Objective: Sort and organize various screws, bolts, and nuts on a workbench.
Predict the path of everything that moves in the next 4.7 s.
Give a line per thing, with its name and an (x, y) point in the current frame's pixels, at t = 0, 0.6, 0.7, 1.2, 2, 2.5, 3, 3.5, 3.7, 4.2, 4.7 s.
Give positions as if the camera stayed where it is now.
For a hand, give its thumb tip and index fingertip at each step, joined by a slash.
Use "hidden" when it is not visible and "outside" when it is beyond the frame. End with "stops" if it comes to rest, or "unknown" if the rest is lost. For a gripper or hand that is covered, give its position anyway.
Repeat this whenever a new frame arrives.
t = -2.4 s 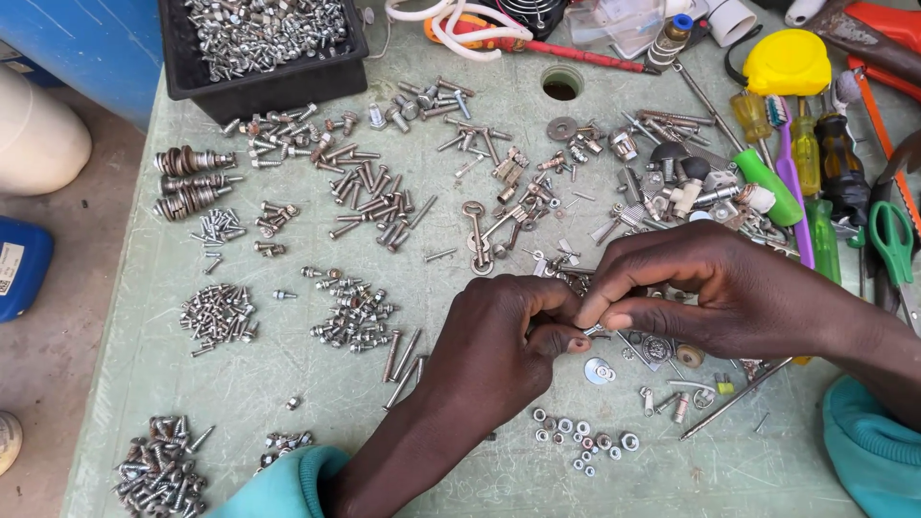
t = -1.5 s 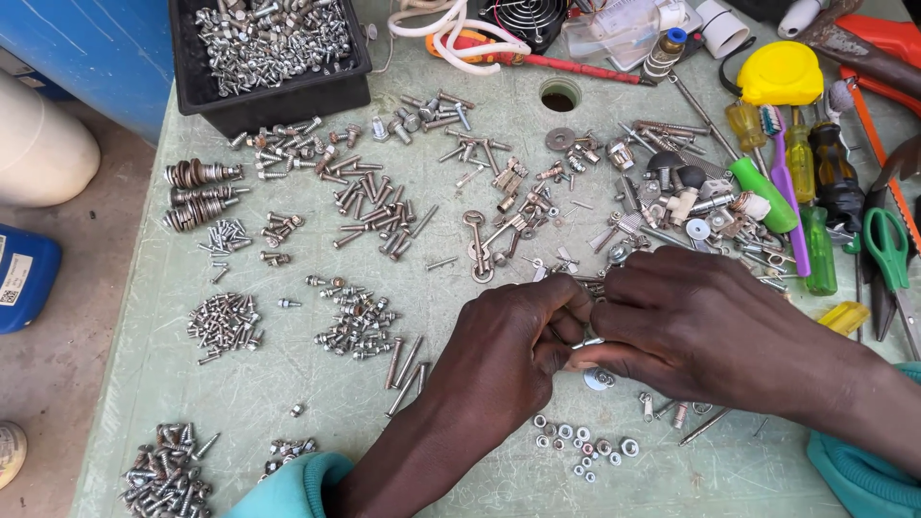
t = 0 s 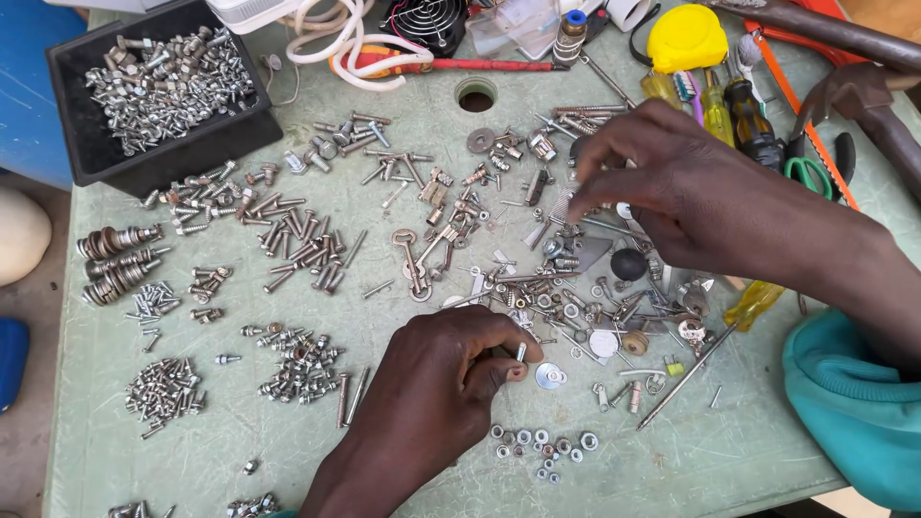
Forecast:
small silver bolt: (521, 351) (502, 335) (512, 342) (519, 353) (513, 337) (511, 329) (523, 342) (521, 350) (521, 351) (523, 353) (511, 334)
left hand: (499, 366)/(538, 365) (501, 348)/(516, 352) (510, 356)/(524, 357) (518, 361)/(524, 372) (511, 348)/(516, 344) (496, 349)/(514, 324) (509, 356)/(519, 345) (508, 359)/(515, 352) (502, 362)/(515, 353) (495, 362)/(520, 359) (494, 351)/(509, 341)
right hand: (651, 199)/(572, 216) (610, 252)/(541, 282) (588, 267)/(512, 282) (584, 216)/(526, 222) (575, 251)/(570, 251) (568, 256)/(581, 262) (539, 335)/(530, 335) (539, 359)/(524, 346) (531, 364)/(517, 347) (537, 372)/(538, 360) (557, 317)/(519, 305)

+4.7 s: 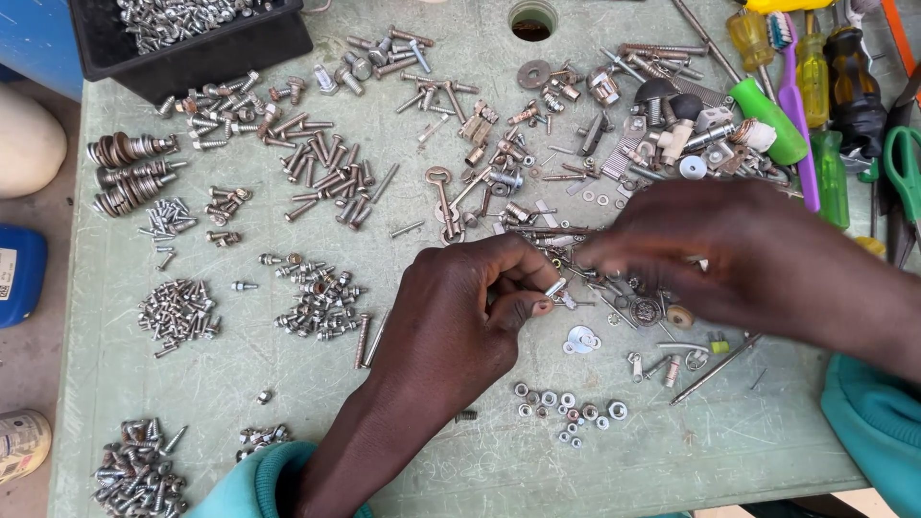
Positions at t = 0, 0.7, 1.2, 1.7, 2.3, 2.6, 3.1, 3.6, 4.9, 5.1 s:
small silver bolt: (555, 288) (556, 291) (551, 282) (554, 283) (553, 281) (553, 283) (552, 283) (552, 283) (512, 236) (516, 237)
left hand: (534, 305)/(553, 295) (534, 310)/(550, 302) (532, 304)/(540, 292) (533, 304)/(546, 292) (536, 303)/(545, 289) (541, 303)/(547, 292) (538, 303)/(544, 292) (537, 304)/(544, 296) (514, 254)/(511, 253) (516, 261)/(513, 256)
right hand: (615, 274)/(572, 256) (612, 206)/(617, 202) (596, 339)/(597, 335) (592, 204)/(591, 195) (599, 316)/(590, 311) (637, 282)/(622, 267) (625, 262)/(604, 255) (631, 208)/(626, 202) (629, 246)/(614, 231) (634, 252)/(565, 238)

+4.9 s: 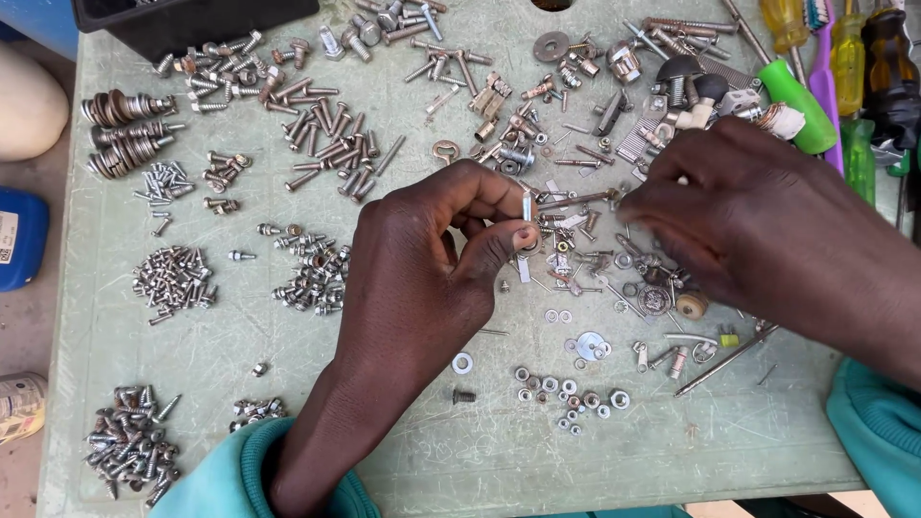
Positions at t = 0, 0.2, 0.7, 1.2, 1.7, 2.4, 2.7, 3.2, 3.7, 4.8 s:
small silver bolt: (527, 209) (531, 211) (530, 212) (529, 212) (553, 235) (567, 248) (580, 269) (586, 282) (589, 283) (590, 256)
left hand: (528, 228)/(525, 227) (529, 236)/(527, 231) (528, 237)/(526, 228) (524, 237)/(527, 227) (547, 254)/(551, 251) (564, 263)/(560, 262) (568, 285)/(571, 280) (570, 294)/(578, 286) (573, 297)/(574, 290) (599, 267)/(598, 265)
right hand: (647, 228)/(631, 212) (652, 234)/(580, 216) (670, 213)/(619, 215) (691, 206)/(595, 181) (697, 243)/(636, 261) (705, 214)/(654, 203) (670, 255)/(659, 225) (641, 291)/(634, 276) (611, 280)/(587, 262) (725, 233)/(668, 246)

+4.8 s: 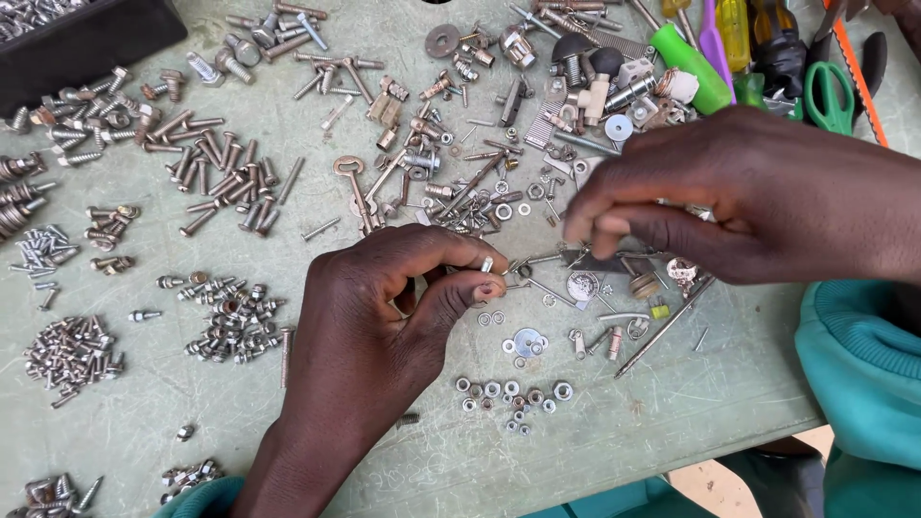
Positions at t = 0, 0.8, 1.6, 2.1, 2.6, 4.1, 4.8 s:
small silver bolt: (486, 265) (494, 269) (496, 273) (501, 275) (501, 276) (519, 294) (510, 296)
black domed knob: hidden (626, 201) (548, 204) stops
beige plastic fitting: (594, 98) (594, 98) (594, 98) (562, 91) (528, 102) stops
flat silver washer: hidden hidden hidden hidden hidden (530, 269) (503, 300)
left hand: (495, 275)/(496, 273) (500, 280)/(505, 273) (506, 283)/(514, 276) (504, 282)/(516, 277) (504, 284)/(517, 279) (505, 299)/(510, 305) (498, 299)/(492, 317)
right hand: (611, 221)/(566, 240) (649, 166)/(604, 164) (637, 167)/(585, 166) (677, 140)/(589, 146) (672, 117)/(622, 109) (543, 266)/(522, 254) (525, 310)/(494, 285)

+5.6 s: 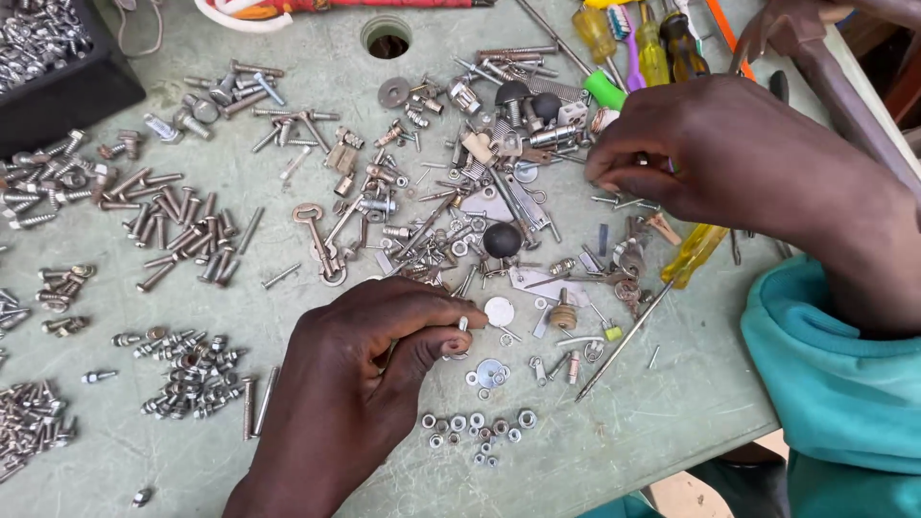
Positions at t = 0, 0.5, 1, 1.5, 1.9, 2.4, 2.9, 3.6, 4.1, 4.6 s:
small silver bolt: (463, 324) (459, 328) (460, 340) (445, 343) (452, 320) (459, 324) stops
small ring washer: hidden hidden (470, 330) (433, 346) hidden hidden hidden hidden hidden hidden
left hand: (453, 325)/(475, 330) (457, 334)/(462, 329) (445, 351)/(461, 346) (455, 360)/(454, 321) (451, 325)/(475, 323) (460, 329)/(479, 327) (465, 335)/(476, 339) stops
right hand: (607, 176)/(606, 182) (608, 197)/(606, 194) (485, 334)/(465, 320) (463, 348)/(450, 326) (672, 58)/(646, 62) (636, 101)/(605, 102) (564, 177)/(519, 164) (569, 164)/(517, 145) (569, 163)/(517, 137) (627, 139)/(549, 146)

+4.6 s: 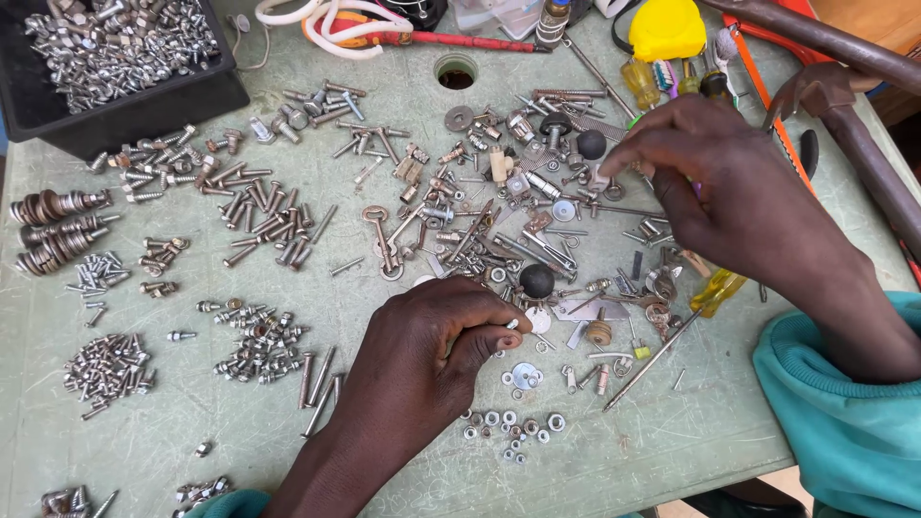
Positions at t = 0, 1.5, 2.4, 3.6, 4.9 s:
small silver bolt: (511, 324) (490, 313) (503, 322) (516, 322) (513, 320)
left hand: (514, 328)/(523, 341) (493, 322)/(498, 324) (505, 336)/(487, 345) (517, 364)/(516, 310) (518, 325)/(533, 318)
right hand: (673, 176)/(603, 175) (608, 204)/(616, 194) (519, 316)/(492, 302) (524, 323)/(521, 303) (702, 171)/(704, 194)

